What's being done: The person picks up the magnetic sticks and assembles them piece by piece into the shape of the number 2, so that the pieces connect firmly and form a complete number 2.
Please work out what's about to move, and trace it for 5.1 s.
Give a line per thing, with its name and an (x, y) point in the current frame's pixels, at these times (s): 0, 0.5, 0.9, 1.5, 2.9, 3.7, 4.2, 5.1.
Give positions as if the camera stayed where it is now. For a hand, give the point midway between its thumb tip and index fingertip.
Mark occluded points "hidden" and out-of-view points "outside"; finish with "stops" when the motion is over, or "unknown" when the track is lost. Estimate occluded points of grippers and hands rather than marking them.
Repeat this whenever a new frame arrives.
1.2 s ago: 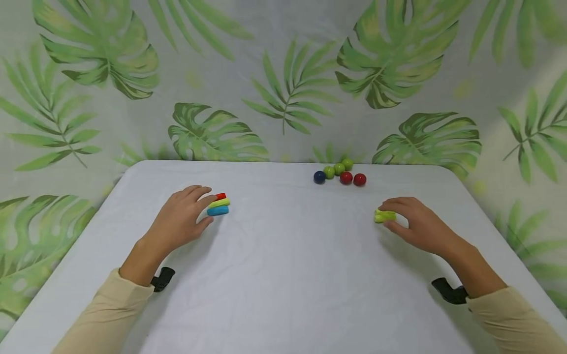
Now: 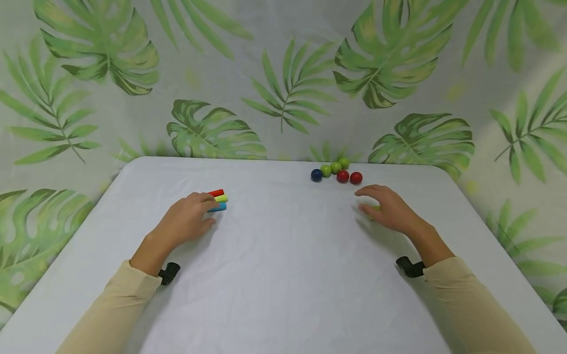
light blue magnetic stick: (218, 207) (216, 210) (223, 214) (263, 213) (289, 214) (289, 214) (290, 214) (288, 207)
dark blue magnetic ball: (316, 175) (316, 175) (316, 175) (316, 175) (316, 175) (312, 182) (320, 200) (315, 204)
left hand: (221, 213) (222, 212) (227, 215) (268, 214) (293, 216) (294, 216) (294, 216) (292, 208)
right hand: (361, 200) (360, 198) (359, 195) (352, 190) (323, 172) (315, 181) (321, 199) (318, 203)

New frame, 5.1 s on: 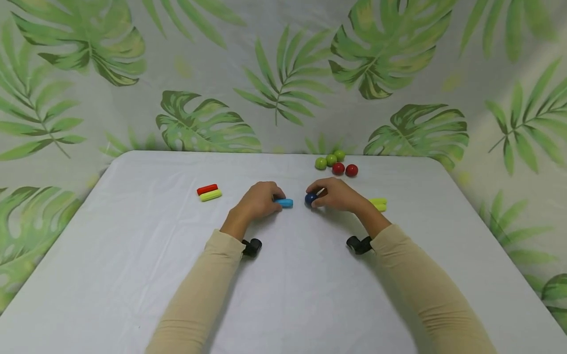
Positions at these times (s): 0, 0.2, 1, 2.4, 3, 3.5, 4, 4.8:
light blue magnetic stick: (283, 203) (283, 201) (287, 200) (296, 200) (299, 206) stops
green magnetic ball: (321, 163) (321, 163) (321, 163) (321, 163) (321, 163) (321, 163) (314, 168) (308, 172)
left hand: (287, 203) (287, 200) (291, 200) (300, 197) (311, 171) (316, 164) (313, 165) (314, 172)

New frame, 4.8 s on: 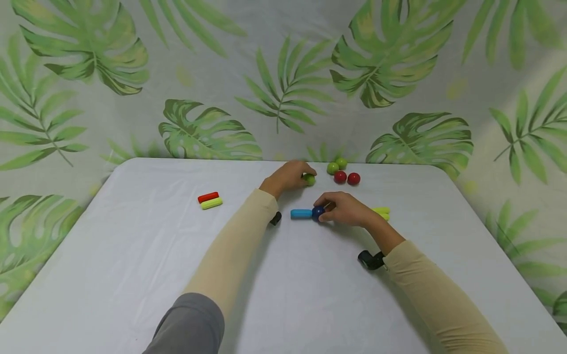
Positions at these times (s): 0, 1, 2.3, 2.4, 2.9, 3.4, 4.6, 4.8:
green magnetic ball: (309, 180) (269, 174) (253, 215) (257, 215) (274, 210) (279, 210) stops
left hand: (316, 179) (275, 176) (260, 214) (264, 214) (280, 209) (285, 209) stops

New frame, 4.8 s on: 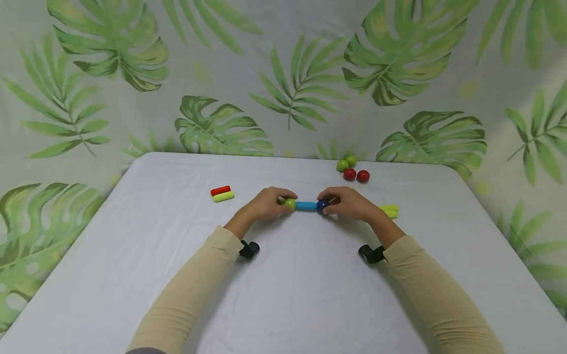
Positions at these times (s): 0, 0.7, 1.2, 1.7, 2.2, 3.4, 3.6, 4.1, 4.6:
yellow magnetic stick: (390, 214) (390, 214) (390, 214) (390, 214) (385, 223) (378, 231) (376, 231) (354, 230) (335, 222)
right hand: (323, 205) (336, 205) (395, 213) (392, 217) (387, 224) (379, 231) (376, 231) (354, 227) (337, 219)

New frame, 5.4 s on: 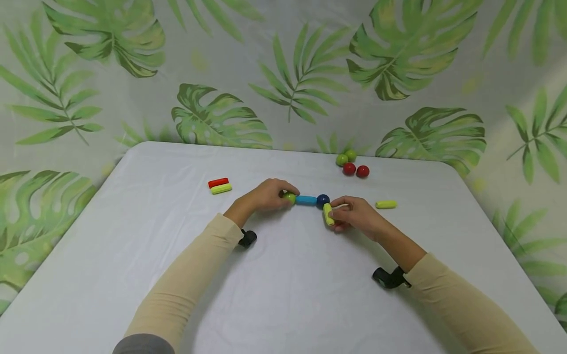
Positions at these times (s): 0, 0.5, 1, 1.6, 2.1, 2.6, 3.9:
right hand: (332, 210) (331, 209) (332, 207) (334, 204) (346, 207) (381, 208) (395, 203)

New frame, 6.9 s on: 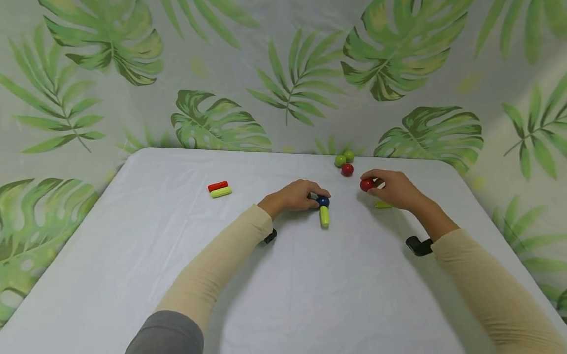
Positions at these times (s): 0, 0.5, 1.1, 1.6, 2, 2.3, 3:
red magnetic ball: (367, 184) (365, 234) (361, 239) (358, 239) (345, 238) (337, 236) (330, 233)
right hand: (368, 187) (366, 230) (362, 239) (359, 239) (347, 236) (339, 235) (334, 231)

